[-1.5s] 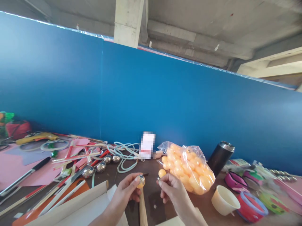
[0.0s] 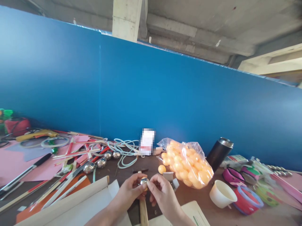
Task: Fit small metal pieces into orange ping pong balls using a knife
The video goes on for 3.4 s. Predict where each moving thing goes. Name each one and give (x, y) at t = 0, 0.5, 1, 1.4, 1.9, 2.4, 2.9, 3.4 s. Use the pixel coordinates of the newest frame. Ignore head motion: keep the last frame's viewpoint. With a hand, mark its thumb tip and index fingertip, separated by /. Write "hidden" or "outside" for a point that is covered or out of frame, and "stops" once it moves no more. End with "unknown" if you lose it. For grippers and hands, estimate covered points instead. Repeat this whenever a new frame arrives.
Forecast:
left hand: (147, 183)/(148, 178) (143, 176)/(145, 174) (143, 175)/(146, 174) (143, 176)/(145, 175) stops

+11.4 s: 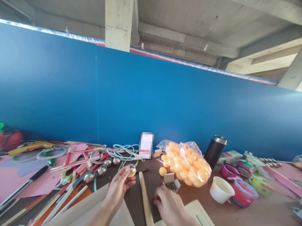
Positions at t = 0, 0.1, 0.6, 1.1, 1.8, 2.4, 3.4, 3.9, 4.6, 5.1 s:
orange ping pong ball studded with metal tacks: (132, 171) (135, 174) (144, 181) (143, 180) (145, 182) (145, 184) (146, 185) (143, 178) (126, 168) (124, 167)
small hammer with wooden handle: (145, 196) (145, 196) (145, 196) (145, 196) (145, 196) (145, 196) (145, 196) (145, 196) (154, 182) (145, 187)
left hand: (130, 169)/(132, 165) (133, 171)/(136, 167) (141, 178)/(144, 173) (140, 178)/(144, 174) (143, 179)/(147, 178) (144, 180)/(148, 179) (146, 182)/(148, 181) (142, 178)/(144, 172) (126, 167)/(126, 165) (124, 167)/(124, 165)
right hand: (160, 200)/(157, 201) (156, 194)/(155, 197) (152, 183)/(152, 187) (153, 181)/(154, 186) (150, 185)/(149, 186) (150, 185)/(150, 186) (149, 185)/(151, 189) (150, 189)/(151, 190) (148, 201)/(147, 189) (151, 217)/(145, 198)

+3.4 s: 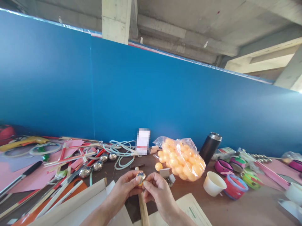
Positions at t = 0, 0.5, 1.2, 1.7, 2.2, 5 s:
orange ping pong ball studded with metal tacks: (141, 179) (139, 173) (122, 163) (121, 162) stops
small hammer with wooden handle: (142, 200) (142, 200) (148, 176) (139, 180) (137, 183) hidden
left hand: (141, 177)/(144, 176) (138, 172)/(140, 167) (122, 163)/(122, 160) (120, 162)/(120, 161) (120, 162)/(119, 161) (119, 162)/(118, 159)
right hand: (145, 179)/(146, 183) (145, 183)/(147, 184) (143, 194)/(142, 183) (146, 209)/(140, 192) (146, 211)/(140, 194) unknown

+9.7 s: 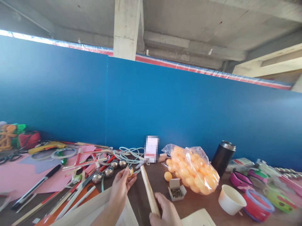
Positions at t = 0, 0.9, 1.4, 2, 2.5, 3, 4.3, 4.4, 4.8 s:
orange ping pong ball studded with metal tacks: (130, 171) (136, 174) (136, 175) (139, 176) (148, 184) (151, 187) (152, 189) stops
small hammer with wooden handle: (150, 191) (157, 205) stops
small metal thumbtack: hidden hidden hidden (170, 179) (159, 185) (155, 189) stops
left hand: (129, 169)/(129, 170) (136, 171)/(135, 171) (138, 171)/(135, 171) (140, 172)/(139, 172) (149, 180)/(148, 179) (149, 181)/(152, 183) (153, 183)/(154, 187) stops
right hand: (157, 217)/(150, 204) (176, 182)/(175, 187) (177, 190)/(176, 194) (172, 179)/(171, 184) (162, 183)/(159, 184) (157, 188)/(155, 188) (156, 190)/(155, 190) stops

